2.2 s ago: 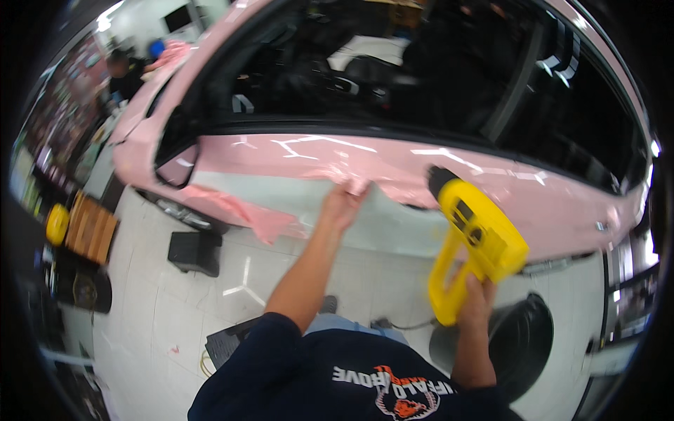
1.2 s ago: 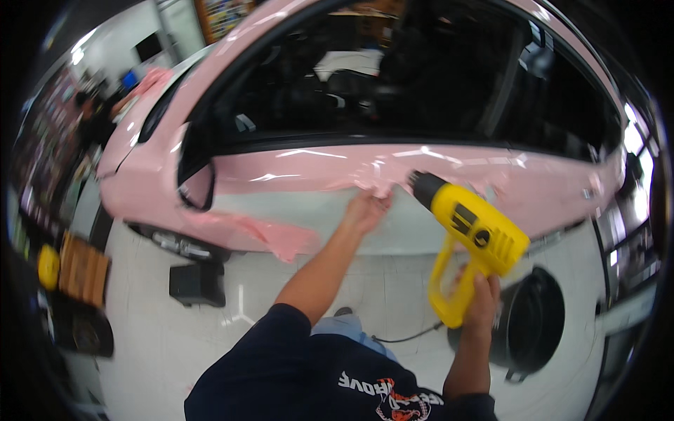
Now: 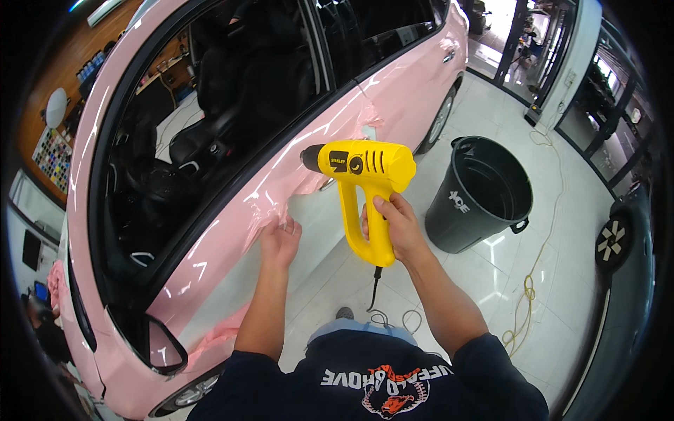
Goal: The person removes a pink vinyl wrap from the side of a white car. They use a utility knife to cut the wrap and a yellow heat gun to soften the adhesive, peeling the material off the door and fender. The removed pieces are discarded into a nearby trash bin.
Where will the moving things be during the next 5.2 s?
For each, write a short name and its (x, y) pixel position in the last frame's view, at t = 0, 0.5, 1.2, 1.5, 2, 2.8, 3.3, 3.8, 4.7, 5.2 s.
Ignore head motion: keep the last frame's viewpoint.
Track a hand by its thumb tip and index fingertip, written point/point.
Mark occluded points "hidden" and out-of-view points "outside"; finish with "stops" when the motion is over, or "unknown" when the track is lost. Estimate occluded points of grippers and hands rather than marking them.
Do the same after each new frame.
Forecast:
yellow heat gun: (364, 174) (466, 241) (409, 401) (377, 412) hidden hidden hidden hidden hidden hidden
pink vinyl door wrap sheet: (269, 202) (267, 198) (279, 107) (237, 122) (249, 213) (273, 217) (275, 210) (286, 203) (283, 206) (289, 215)
left hand: (276, 218)/(278, 217) (267, 216)/(272, 215) (254, 185)/(257, 187) (239, 180)/(243, 181) (268, 219)/(273, 220) (251, 224)/(258, 213) (258, 216)/(261, 205) (262, 211)/(267, 197) (262, 212)/(267, 197) (250, 229)/(265, 199)
right hand: (377, 201)/(369, 200) (461, 265)/(460, 249) (401, 405)/(409, 407) (368, 412)/(369, 415) (408, 284)/(404, 282) (282, 198)/(272, 198) (284, 194)/(274, 196) (289, 191)/(277, 194) (288, 193)/(281, 195) (292, 196)/(282, 201)

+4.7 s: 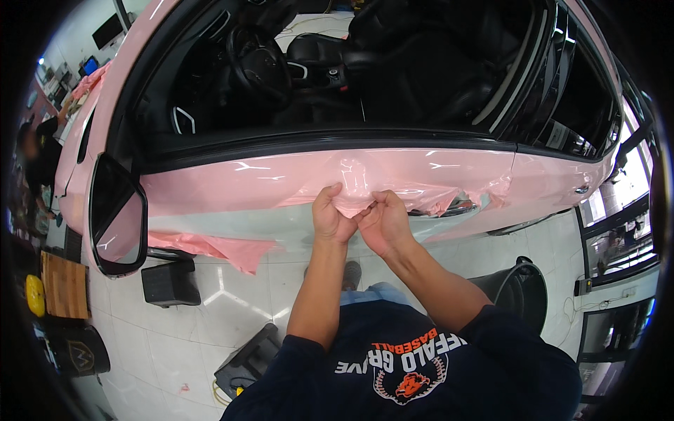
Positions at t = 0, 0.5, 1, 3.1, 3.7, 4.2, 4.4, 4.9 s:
pink vinyl door wrap sheet: (354, 185) (352, 199) (342, 197) (334, 207) (325, 191) stops
left hand: (333, 184)/(351, 173) (309, 192)/(348, 176) (334, 185)/(336, 175) (328, 202)/(338, 193) (387, 209)/(389, 207) (406, 156)/(404, 138) stops
right hand: (376, 192)/(367, 188) (376, 200)/(363, 195) (415, 196)/(397, 183) (446, 192)/(445, 180) (491, 197)/(484, 200) (449, 153)/(447, 136) (444, 165)/(444, 149) (472, 164)/(475, 151)

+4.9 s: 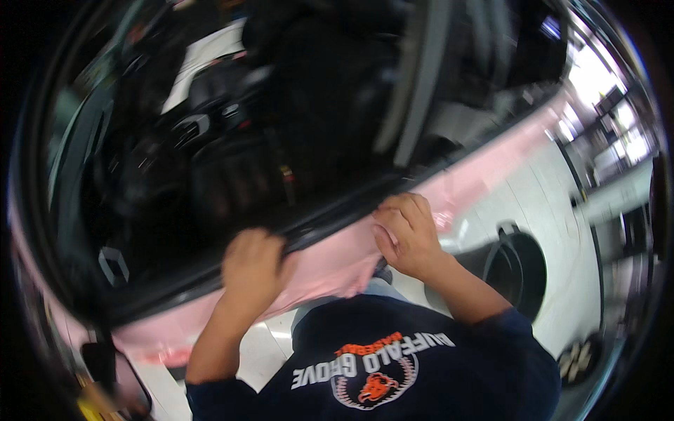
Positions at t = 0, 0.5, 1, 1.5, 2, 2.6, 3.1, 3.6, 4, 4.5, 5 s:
pink vinyl door wrap sheet: (321, 272) (378, 236) (380, 216) (382, 219) (382, 228) (369, 224) (368, 239) (374, 241) (322, 266) (334, 272) (332, 263)
left hand: (293, 257)/(281, 245) (387, 263)/(392, 233) (412, 241)/(412, 226) (405, 251)/(405, 242) (409, 256)/(410, 254) (387, 256)/(402, 221) (403, 259)/(409, 225) (425, 240)/(425, 217) (388, 259)/(392, 244) (396, 274)/(403, 259) (403, 292)/(420, 274)
right hand: (387, 227)/(387, 213) (427, 219)/(424, 237) (425, 223)/(421, 231) (427, 229)/(427, 239) (432, 242)/(436, 247) (424, 246)/(432, 246) (431, 267)/(434, 257) (428, 194)/(416, 224) (394, 243)/(393, 248) (411, 265)/(403, 272) (382, 233)/(385, 255)

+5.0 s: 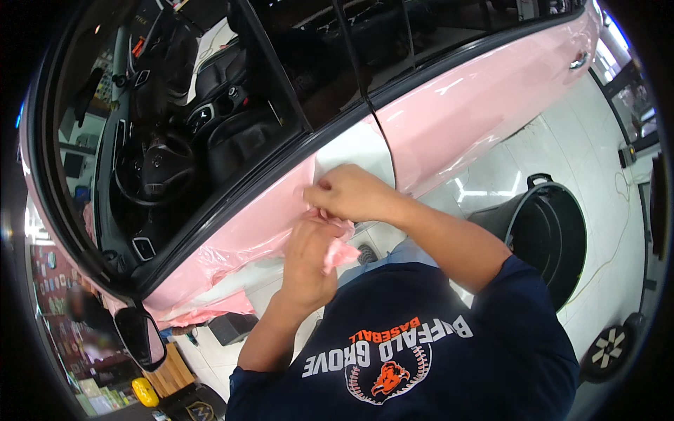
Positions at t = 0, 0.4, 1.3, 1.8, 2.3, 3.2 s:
pink vinyl door wrap sheet: (279, 221) (286, 217) (289, 209) stops
white car front door: (263, 237) (263, 237) (263, 237) (287, 234) (293, 286) (311, 361)
left hand: (331, 253)/(343, 233) (270, 219)/(273, 197) (274, 187)/(268, 168) (326, 220)/(345, 215) (329, 279)/(335, 273) (346, 367)/(351, 357)
right hand: (301, 188)/(326, 211) (313, 203)/(329, 205) (382, 133)/(386, 127) (430, 233)/(432, 222) (454, 269)/(454, 255) (438, 377)/(429, 377)

